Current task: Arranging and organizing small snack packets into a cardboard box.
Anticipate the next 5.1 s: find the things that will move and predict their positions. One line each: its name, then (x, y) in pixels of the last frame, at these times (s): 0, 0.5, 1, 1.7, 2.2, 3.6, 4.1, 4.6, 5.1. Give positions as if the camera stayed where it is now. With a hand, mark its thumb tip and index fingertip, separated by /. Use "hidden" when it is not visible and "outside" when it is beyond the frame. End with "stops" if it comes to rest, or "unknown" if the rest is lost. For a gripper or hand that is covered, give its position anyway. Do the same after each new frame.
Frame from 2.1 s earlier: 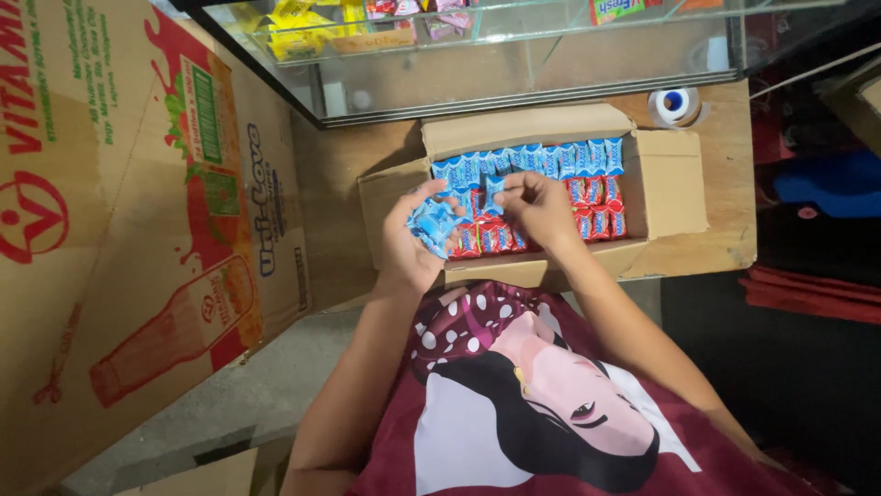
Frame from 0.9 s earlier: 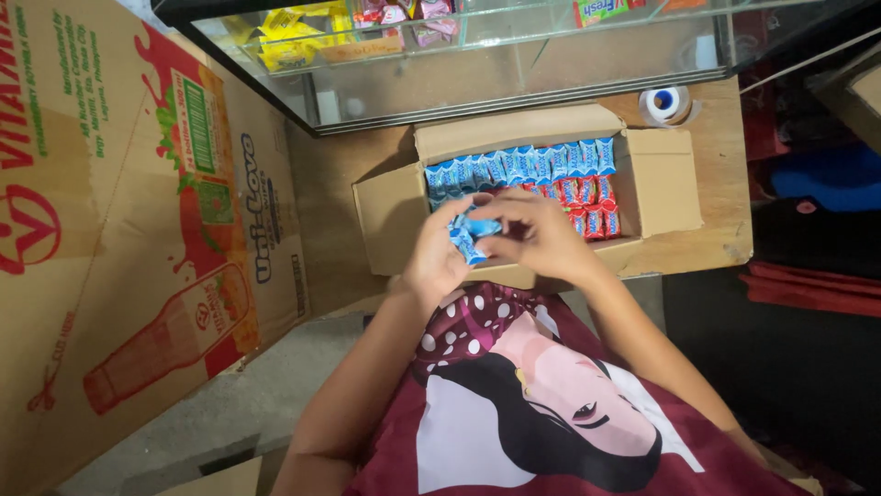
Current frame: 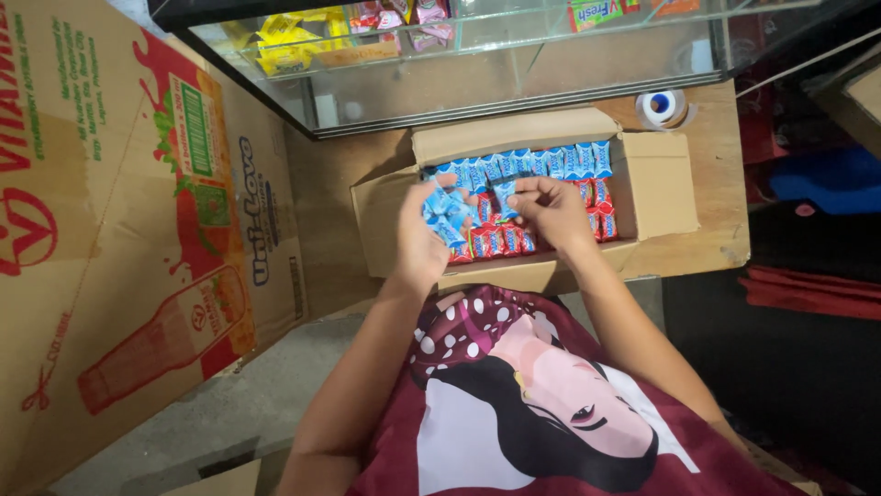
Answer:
handful of blue candy packets: (445, 216) (445, 222) (478, 240) (479, 247) (484, 247) (468, 237) (469, 238) (479, 238) (469, 240)
blue candy packet: (505, 200) (482, 206) hidden hidden hidden hidden hidden hidden hidden
blue candy packet: hidden hidden (481, 210) (505, 206) (508, 205) hidden hidden hidden hidden
blue candy packet: hidden hidden hidden hidden hidden (482, 220) (496, 205) (506, 211) (512, 198)
left hand: (429, 183)/(453, 179) (433, 192)/(455, 185) (476, 196)/(494, 212) (486, 205)/(501, 223) (496, 214)/(498, 215) (474, 210)/(476, 201) (474, 196)/(485, 205) (488, 203)/(490, 201) (475, 224)/(479, 204)
right hand: (511, 200)/(513, 191) (488, 205)/(499, 197) (498, 200)/(493, 200) (525, 211)/(520, 205) (524, 211)/(532, 204) (497, 204)/(496, 207) (518, 218)/(514, 213) (518, 216)/(515, 203) (526, 197)/(528, 183)

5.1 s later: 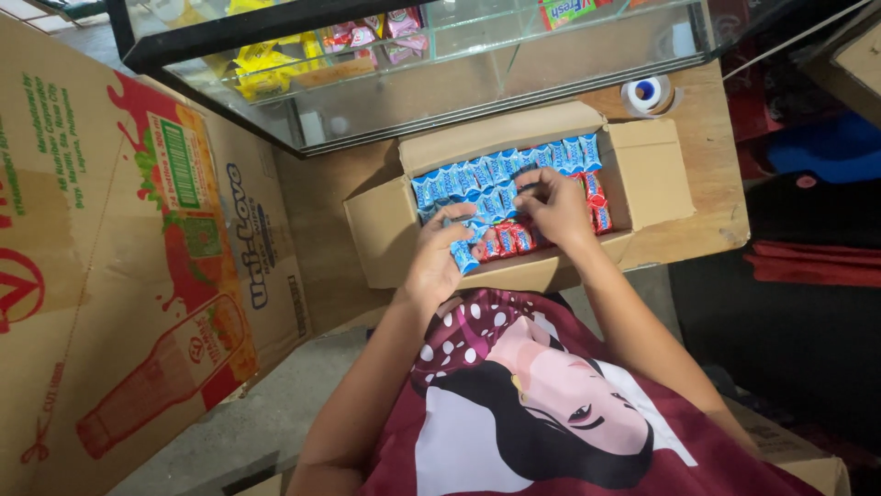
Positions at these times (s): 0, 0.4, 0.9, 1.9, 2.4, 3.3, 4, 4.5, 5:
handful of blue candy packets: (465, 248) (471, 252) (469, 256) (472, 251) (477, 248) (483, 240) (490, 240) (488, 244) (486, 248)
blue candy packet: hidden (494, 221) (508, 219) (512, 201) hidden hidden hidden hidden hidden
blue candy packet: hidden hidden hidden hidden (499, 206) (550, 190) (531, 193) hidden hidden
blue candy packet: hidden hidden hidden hidden hidden hidden hidden (523, 204) (562, 178)
left hand: (470, 232)/(472, 211) (486, 224)/(485, 207) (493, 219)/(496, 213) (482, 219)/(486, 207) (502, 213)/(501, 197) (477, 211)/(495, 196) (493, 210)/(512, 197) (519, 218)/(519, 227) (497, 222)/(501, 198)
right hand: (520, 198)/(520, 184) (513, 201)/(514, 199) (521, 207)/(518, 211) (525, 202)/(530, 188) (519, 218)/(516, 207) (557, 188)/(559, 179) (541, 186)/(548, 182) (531, 197)/(533, 206) (566, 177)/(571, 175)

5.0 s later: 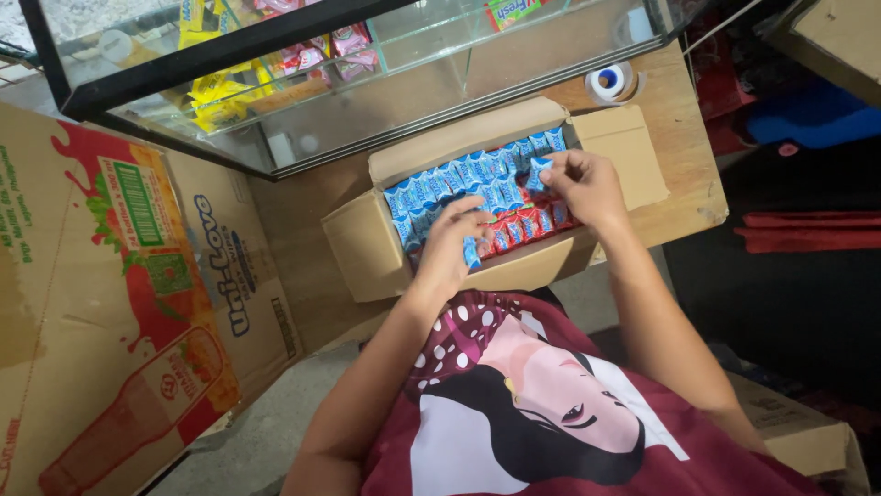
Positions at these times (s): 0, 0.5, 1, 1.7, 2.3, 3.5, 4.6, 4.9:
blue candy packet: hidden hidden (492, 224) (511, 209) (523, 179) hidden hidden hidden
left hand: (478, 225)/(481, 201) (484, 235)/(492, 198) (482, 220)/(488, 186) (494, 206)/(497, 203) (519, 161)/(519, 159) (498, 185)/(491, 173) (380, 196)/(383, 194) (377, 195)/(383, 194)
right hand: (542, 172)/(547, 169) (533, 183)/(539, 168) (509, 216)/(493, 208) (522, 200)/(519, 193) (549, 184)/(550, 168) (544, 142)/(539, 135) outside outside

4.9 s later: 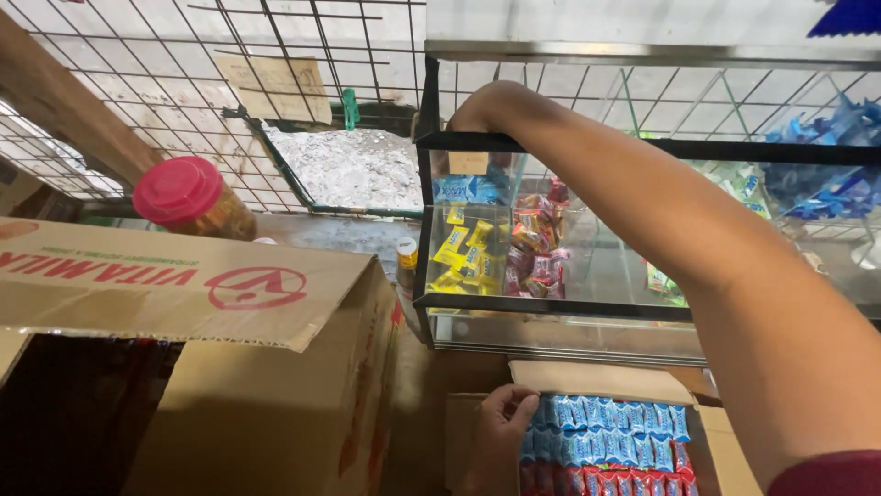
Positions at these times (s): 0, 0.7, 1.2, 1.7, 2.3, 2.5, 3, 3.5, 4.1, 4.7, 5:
handful of blue candy packets: (471, 189) (469, 193) (471, 194) (479, 154) (489, 98) (533, 75) (514, 198) (491, 344) (486, 383) (499, 404) (524, 421)
few blue candy packets: hidden hidden hidden hidden (452, 199) (452, 199) (452, 199) (452, 199) (477, 189) (503, 153) (529, 118)
left hand: (533, 398)/(535, 397) (531, 399)/(535, 398) (537, 402)/(541, 403) (535, 403)/(537, 401) (536, 407)/(542, 406) (493, 355)/(522, 345) (448, 285)/(489, 268) (464, 302)/(484, 294) (463, 341)/(487, 334) (488, 363)/(501, 358) (511, 383)/(528, 365)
right hand: (436, 170)/(450, 155) (453, 181)/(453, 175) (451, 182)/(443, 180) (462, 165)/(448, 165) (463, 100)/(471, 95) (488, 74)/(505, 77) (464, 340)/(448, 308) (452, 169)/(459, 164) (465, 164)/(448, 169) (479, 140)/(474, 147) (495, 120)/(492, 111)

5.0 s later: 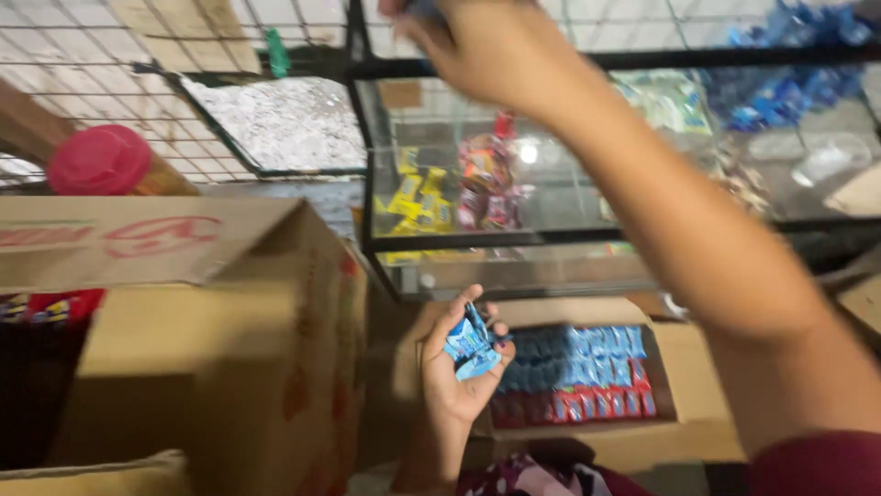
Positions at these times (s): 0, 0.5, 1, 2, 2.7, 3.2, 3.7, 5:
handful of blue candy packets: (471, 343) (558, 365) (606, 405) (606, 396) (577, 395) (566, 409) (529, 433) (470, 437)
few blue candy packets: (424, 11) (593, 320) hidden hidden hidden hidden hidden hidden
blue candy packet: hidden hidden (667, 368) (634, 370) (623, 371) hidden hidden hidden
blue candy packet: hidden hidden hidden hidden hidden (588, 374) (553, 384) (500, 406)
left hand: (457, 308)/(474, 292) (546, 327)/(562, 321) (612, 378)/(613, 361) (619, 365)/(618, 361) (584, 376)/(573, 356) (576, 377)/(576, 366) (543, 401)/(543, 397) (470, 420)/(474, 398)
right hand: (401, 24)/(400, 16) (577, 317)/(571, 306) (674, 355)/(664, 338) (643, 378)/(635, 359) (625, 363)/(624, 358) (609, 381)/(590, 363) (564, 385)/(561, 380) (504, 407)/(510, 391)

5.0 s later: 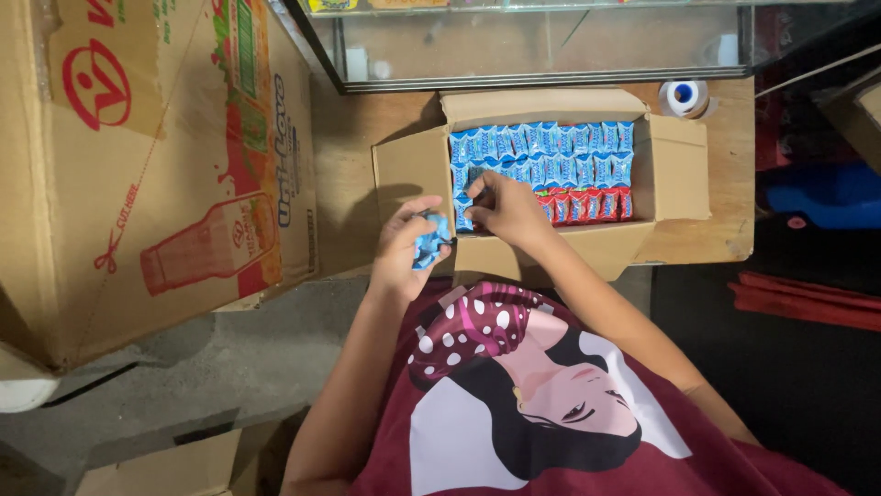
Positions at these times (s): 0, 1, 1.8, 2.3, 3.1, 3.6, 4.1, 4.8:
handful of blue candy packets: (429, 242) (447, 229) (421, 218) (437, 231) (468, 222) (469, 225) (451, 214) (470, 218)
blue candy packet: hidden (488, 193) (485, 208) (472, 215) hidden hidden hidden hidden
blue candy packet: hidden hidden hidden hidden (508, 175) (498, 195) (492, 209) hidden
left hand: (430, 225)/(435, 203) (454, 185)/(467, 197) (425, 191)/(433, 179) (448, 202)/(447, 182) (487, 178)/(491, 178) (492, 185)/(492, 185) (452, 171)/(468, 170) (476, 180)/(504, 170)
right hand: (469, 213)/(476, 198) (530, 193)/(511, 194) (494, 203)/(493, 201) (480, 209)/(482, 196) (523, 176)/(523, 166) (506, 201)/(506, 191) (499, 213)/(510, 196) (502, 193)/(503, 180)

